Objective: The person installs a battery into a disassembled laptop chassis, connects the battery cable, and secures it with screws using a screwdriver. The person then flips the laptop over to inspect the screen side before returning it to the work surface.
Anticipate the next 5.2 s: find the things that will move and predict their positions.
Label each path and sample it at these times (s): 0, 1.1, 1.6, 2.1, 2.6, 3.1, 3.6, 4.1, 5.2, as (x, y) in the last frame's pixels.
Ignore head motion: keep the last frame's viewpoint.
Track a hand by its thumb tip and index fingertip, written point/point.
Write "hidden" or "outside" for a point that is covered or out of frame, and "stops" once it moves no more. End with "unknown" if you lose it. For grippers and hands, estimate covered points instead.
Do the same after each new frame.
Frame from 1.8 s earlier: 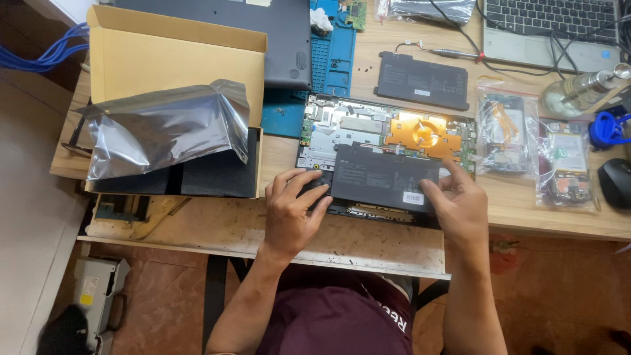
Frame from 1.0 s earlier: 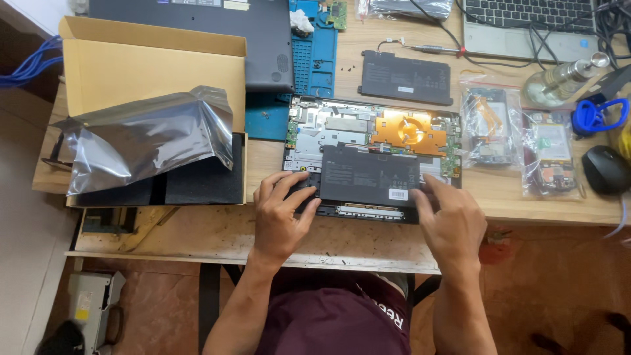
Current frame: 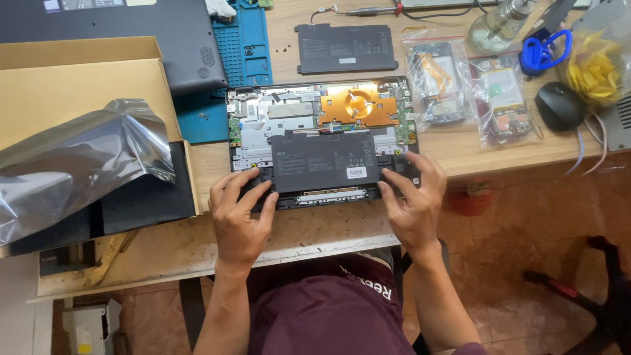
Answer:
left hand: (276, 190)/(270, 183) (280, 187)/(273, 174) (304, 135)/(305, 128) (310, 127)/(306, 129) (309, 121)/(312, 125) (300, 117)/(307, 117) (314, 121)/(312, 129) (303, 113)/(307, 114) (304, 113)/(305, 124)

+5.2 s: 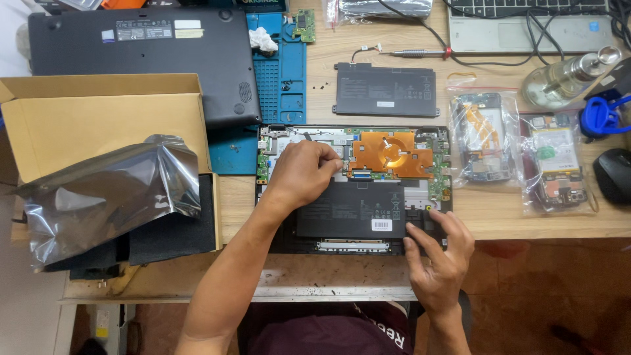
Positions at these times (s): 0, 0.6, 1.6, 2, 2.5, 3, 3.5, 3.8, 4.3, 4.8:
right hand: (409, 237)/(409, 227) (409, 237)/(408, 227) (409, 237)/(408, 227) (410, 237)/(409, 227) (409, 238)/(408, 228) (408, 237)/(409, 227) (409, 238)/(409, 227) (413, 238)/(416, 226) (358, 183)/(347, 175) (352, 179)/(343, 174)

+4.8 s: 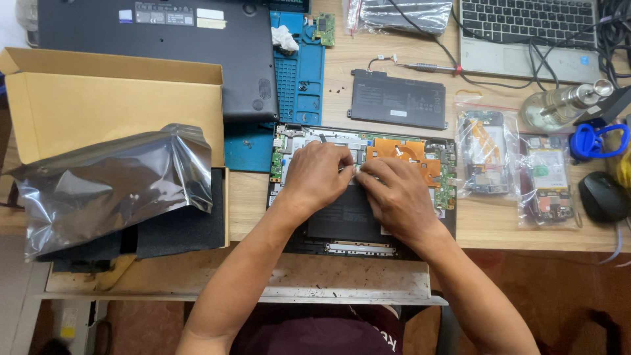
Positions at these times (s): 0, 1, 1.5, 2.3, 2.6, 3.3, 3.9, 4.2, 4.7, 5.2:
right hand: (365, 183)/(357, 178) (366, 170)/(360, 171) (389, 161)/(375, 161) (378, 173)/(372, 173) (374, 177)/(369, 174) (368, 175)/(359, 176) (367, 172)/(360, 172) (369, 169)/(361, 170) (369, 171)/(360, 173) (371, 175)/(359, 176)

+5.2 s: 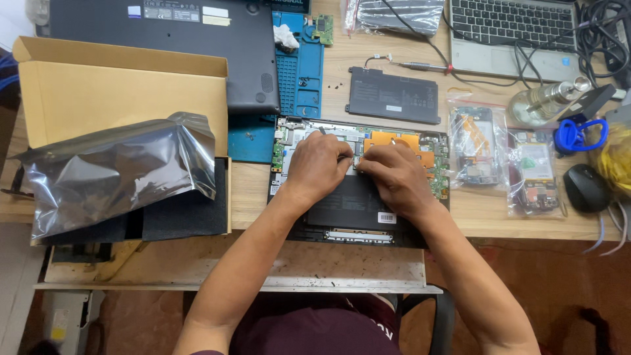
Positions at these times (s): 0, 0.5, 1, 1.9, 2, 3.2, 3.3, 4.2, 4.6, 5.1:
left hand: (346, 158)/(352, 158) (347, 159)/(352, 154) (353, 163)/(354, 163) (355, 153)/(353, 161) (354, 151)/(354, 162) (366, 152)/(364, 163) (364, 153)/(363, 162) (359, 155)/(363, 155) (345, 159)/(346, 158) (345, 157)/(346, 160)
right hand: (368, 166)/(357, 166) (375, 160)/(365, 159) (373, 160)/(366, 160) (384, 162)/(374, 160) (384, 161)/(375, 159) (386, 160)/(378, 161) (385, 161)/(378, 160) (379, 165)/(374, 163) (371, 163)/(362, 162) (367, 159)/(363, 162)

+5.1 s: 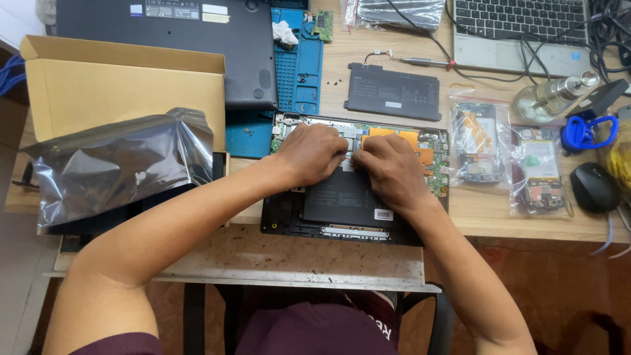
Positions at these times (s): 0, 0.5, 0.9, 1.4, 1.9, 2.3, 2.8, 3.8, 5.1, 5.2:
right hand: (364, 154)/(360, 158) (360, 158)/(355, 161) (400, 138)/(369, 154) (397, 122)/(347, 134) (413, 99)/(356, 114) (433, 102)/(373, 109) (474, 182)/(452, 175) (482, 189)/(464, 188) stops

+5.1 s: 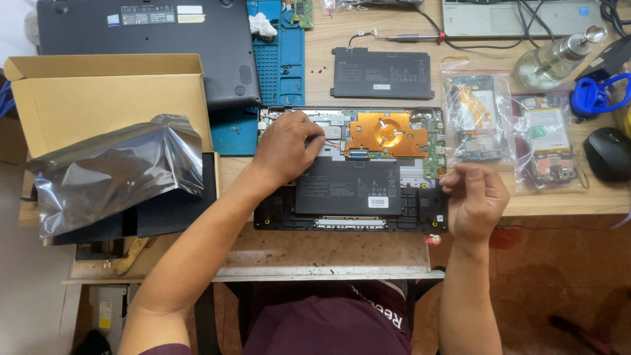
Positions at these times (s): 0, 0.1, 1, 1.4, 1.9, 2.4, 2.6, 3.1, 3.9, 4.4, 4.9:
silver precision screwdriver with red cap: (414, 38) (414, 38) (414, 38) (414, 38) (414, 38) (414, 38) (414, 38) (414, 38) (411, 37) (349, 67) (356, 77)
left hand: (321, 137)/(322, 136) (320, 137)/(321, 139) (312, 137)/(314, 146) (315, 136)/(306, 144) (320, 135)/(291, 137) (320, 142)/(289, 137) (320, 146)/(294, 135) (337, 180)/(326, 144) (337, 194)/(315, 157) (322, 207)/(304, 168) (275, 135)/(272, 115)
right hand: (474, 167)/(458, 167) (475, 167)/(458, 167) (475, 168)/(459, 167) (475, 167)/(457, 168) (475, 167)/(457, 168) (475, 167)/(457, 168) (474, 168)/(456, 169) (463, 154)/(446, 158) (419, 39)/(415, 37) (349, 72)/(345, 66) (352, 78)/(344, 70)

